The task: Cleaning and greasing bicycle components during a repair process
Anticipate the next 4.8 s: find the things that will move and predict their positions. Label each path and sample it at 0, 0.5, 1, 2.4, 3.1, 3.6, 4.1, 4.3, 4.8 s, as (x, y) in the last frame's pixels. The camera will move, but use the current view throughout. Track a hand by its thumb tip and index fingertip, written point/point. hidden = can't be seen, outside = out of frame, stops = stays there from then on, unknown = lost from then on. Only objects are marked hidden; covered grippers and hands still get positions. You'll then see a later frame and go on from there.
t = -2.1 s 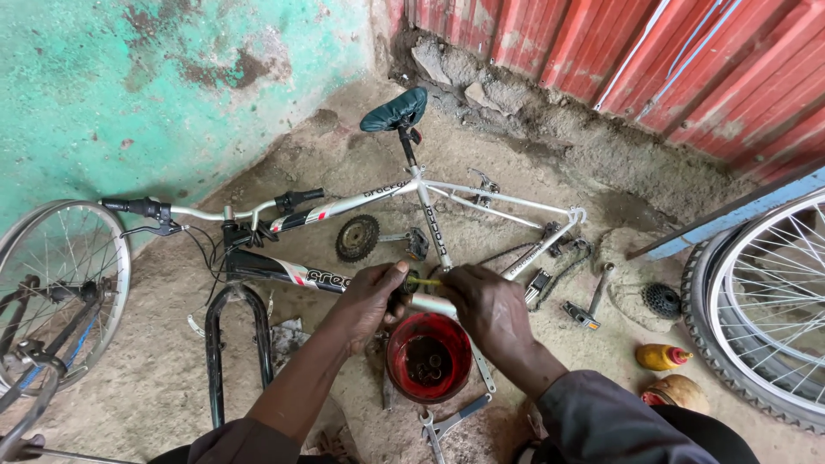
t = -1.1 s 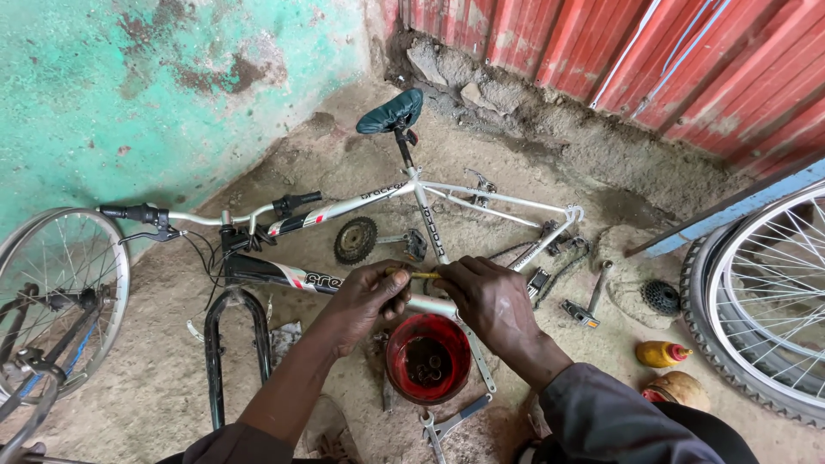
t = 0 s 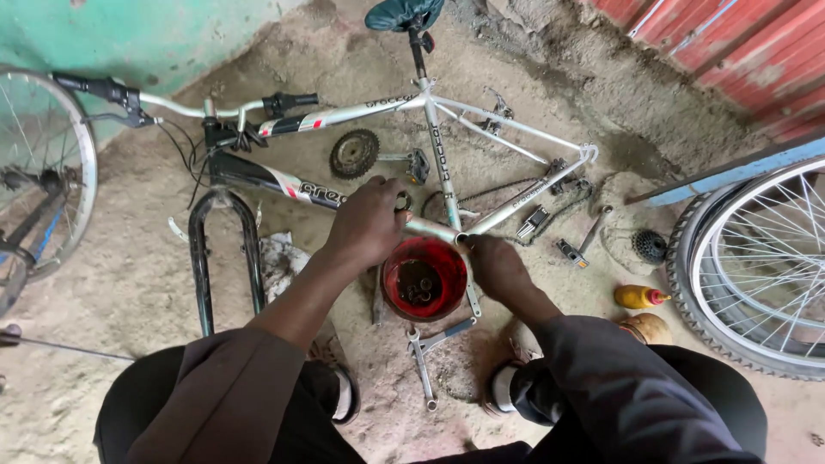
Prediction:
yellow toothbrush: (437, 266) (440, 295) (449, 273) hidden (491, 221) (482, 204) (468, 207) (464, 215) (486, 198)
dark metal bearing cup: (402, 201) (414, 203) (415, 197) (432, 230) (425, 204) (437, 209) (435, 217) (436, 215) (437, 203)
left hand: (407, 216)/(403, 194) (412, 209)/(410, 193) (414, 214)/(411, 195) (437, 239)/(433, 220) (430, 221)/(434, 191) (448, 224)/(452, 195) (445, 233)/(456, 205) (446, 231)/(453, 203) (448, 215)/(451, 186)
right hand: (471, 254)/(464, 246) (460, 308)/(459, 306) (461, 307)/(465, 297) (439, 298)/(444, 297) (528, 234)/(524, 231) (524, 213)/(520, 207) (506, 203)/(497, 200) (509, 207)/(501, 206) (520, 198)/(517, 198)

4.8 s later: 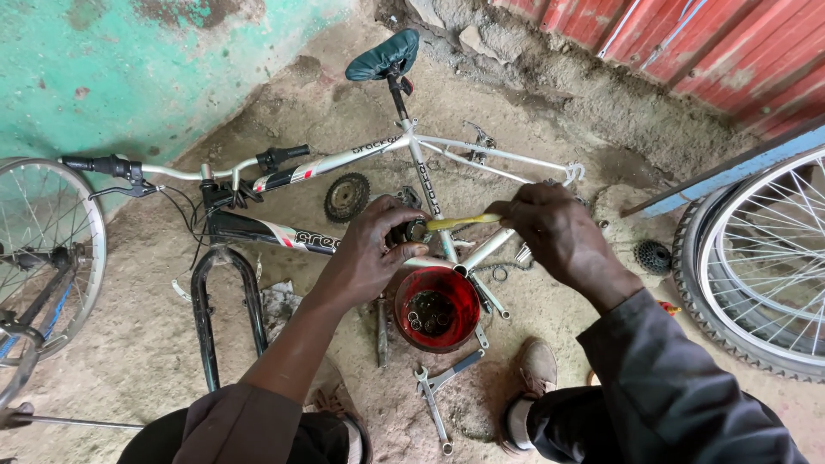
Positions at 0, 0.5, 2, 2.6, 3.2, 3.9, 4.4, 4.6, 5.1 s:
yellow toothbrush: (462, 222) (460, 219) hidden hidden hidden (443, 307) (437, 246) (439, 251) (441, 239)
dark metal bearing cup: (412, 232) (410, 229) (418, 269) (422, 284) (425, 286) (403, 256) (412, 252) stops
red plastic bucket: (436, 309) (436, 309) (445, 331) (457, 346) (458, 353) (436, 305) stops
left hand: (425, 242)/(426, 214) (418, 239)/(419, 213) (414, 284)/(412, 260) (415, 291)/(408, 279) (418, 292)/(410, 284) (404, 274)/(405, 249) (421, 268)/(414, 238) (425, 269)/(419, 238) (426, 263)/(413, 238)
right hand: (495, 218)/(492, 219) (496, 220)/(493, 220) (426, 392)/(439, 368) (466, 365)/(475, 353) (450, 383)/(460, 363) (466, 315)/(466, 308) (468, 251)/(465, 249) (471, 246)/(471, 253) (473, 241)/(472, 244)

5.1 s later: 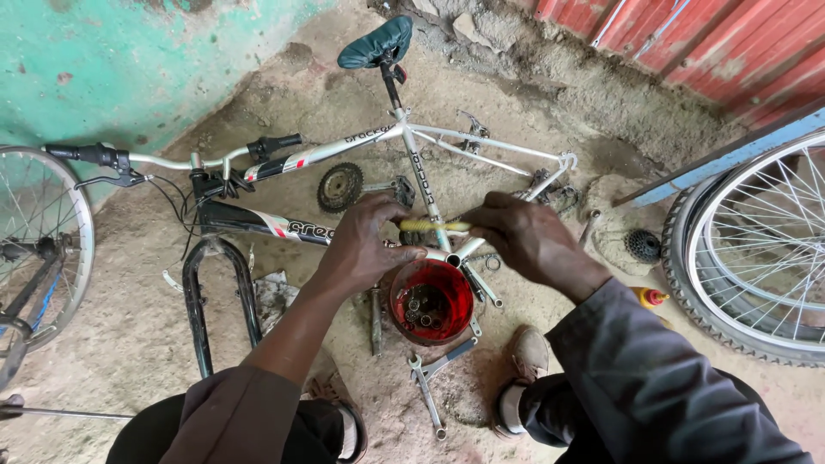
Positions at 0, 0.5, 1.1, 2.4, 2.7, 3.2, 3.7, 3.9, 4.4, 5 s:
yellow toothbrush: (436, 226) (446, 218) (446, 295) (499, 248) stops
dark metal bearing cup: (411, 235) (405, 226) (419, 263) (654, 258) (669, 284) (639, 249) (546, 155) (494, 143) (400, 169) (316, 114)
tan jar of red grease: (640, 332) (640, 332) (640, 332) (698, 365) (677, 416) outside hidden hidden hidden hidden
left hand: (421, 249)/(408, 224) (412, 243)/(402, 223) (429, 275)/(424, 256) (661, 261)/(652, 263) (683, 287)/(673, 290) (643, 255)/(642, 255) (547, 155)/(540, 165) (497, 148)/(492, 151) (407, 171)/(407, 173) (329, 121)/(315, 106)
right hand: (469, 226)/(468, 230) (479, 223)/(475, 225) (457, 298)/(454, 284) (680, 357)/(710, 400) (655, 427)/(692, 427) outside (612, 319)/(619, 303) (572, 241)/(569, 219) (428, 203)/(435, 166) (371, 279)/(364, 270)

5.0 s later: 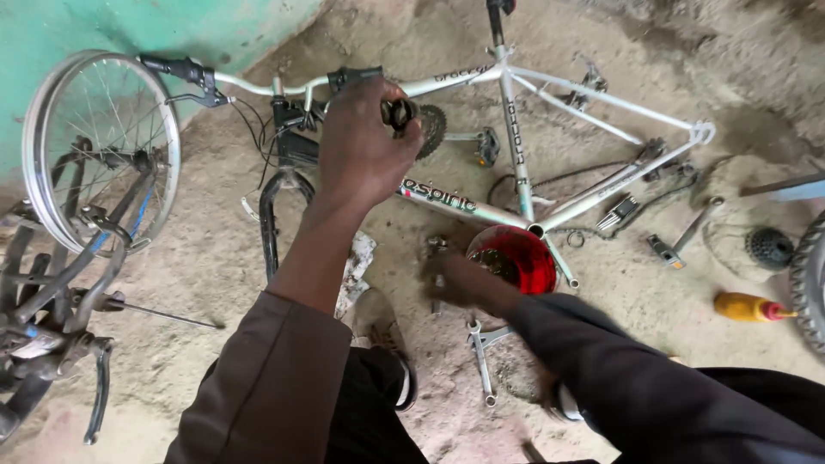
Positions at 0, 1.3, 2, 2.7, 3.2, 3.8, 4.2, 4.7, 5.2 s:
yellow toothbrush: (585, 286) (585, 286) (585, 286) (619, 283) (715, 324) outside outside hidden hidden
dark metal bearing cup: (398, 113) (549, 92) (577, 100) (605, 109) (700, 123) (669, 122) (634, 122) (489, 54) (486, 33)
red plastic bucket: (512, 262) (512, 262) (527, 274) (653, 271) (728, 355) outside outside hidden hidden
stained white rag: (357, 268) (677, 129) (577, 156) (667, 171) (795, 184) (729, 186) (745, 182) (587, 130) (563, 224)
left hand: (413, 124)/(399, 102) (561, 90)/(558, 97) (538, 111)/(530, 110) (619, 111)/(613, 104) (691, 109)/(688, 116) (661, 117)/(653, 118) (627, 114)/(629, 114) (491, 45)/(492, 45) (500, 34)/(498, 37)
right hand: (428, 291)/(422, 277) (584, 155)/(586, 145) (554, 299)/(549, 306) (714, 269)/(704, 269) (716, 405)/(701, 396) outside (746, 379)/(729, 375) (589, 112)/(616, 106) (581, 158)/(596, 146)

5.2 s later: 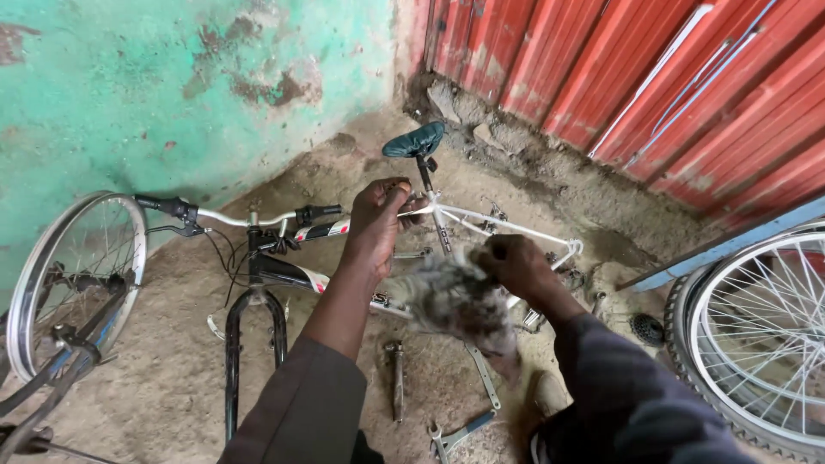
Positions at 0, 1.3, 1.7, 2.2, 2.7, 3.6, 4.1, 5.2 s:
dark metal bearing cup: (402, 191) (435, 237) (433, 211) (422, 214) (430, 222) (462, 237) (468, 236) hidden
stained white rag: (462, 303) (543, 273) (509, 259) (540, 255) (515, 263) (493, 278) (486, 282) (471, 274)
left hand: (410, 192)/(410, 193) (440, 247)/(439, 226) (436, 224)/(437, 201) (429, 233)/(423, 212) (438, 234)/(431, 213) (461, 252)/(460, 222) (464, 261)/(472, 224) (465, 231)/(459, 234)
right hand: (476, 269)/(487, 262) (533, 200)/(534, 218) (549, 199)/(548, 215) (555, 197)/(554, 213) (539, 209)/(539, 221) (515, 219)/(503, 232) (482, 239)/(476, 236) (528, 203)/(516, 204)

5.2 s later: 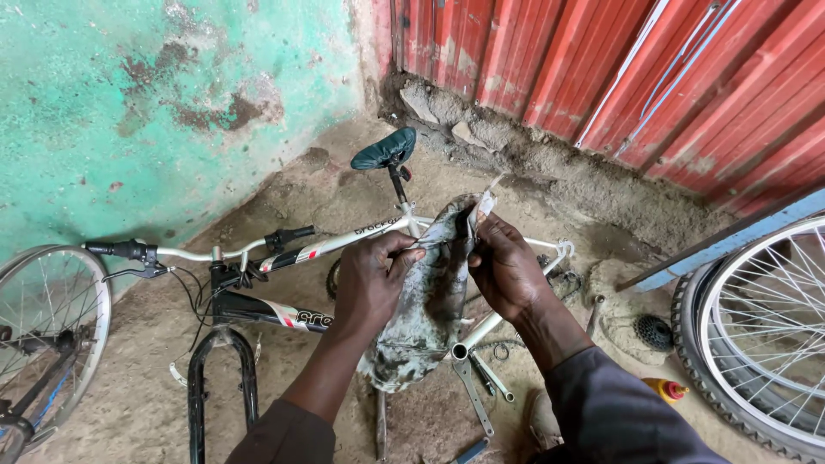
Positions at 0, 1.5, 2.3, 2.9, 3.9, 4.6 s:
dark metal bearing cup: hidden hidden (435, 230) (434, 234) (415, 230) hidden
stained white rag: (423, 299) (446, 263) (442, 281) (430, 316) (419, 317) (438, 294)
left hand: (412, 250)/(408, 253) (447, 261)/(432, 264) (426, 237)/(429, 216) (432, 240)/(433, 211) (414, 233)/(409, 210) (420, 255)/(419, 234)
right hand: (478, 212)/(465, 214) (477, 214)/(466, 227) (452, 223)/(444, 237) (454, 229)/(443, 230) (427, 246)/(438, 239) (435, 245)/(429, 246)

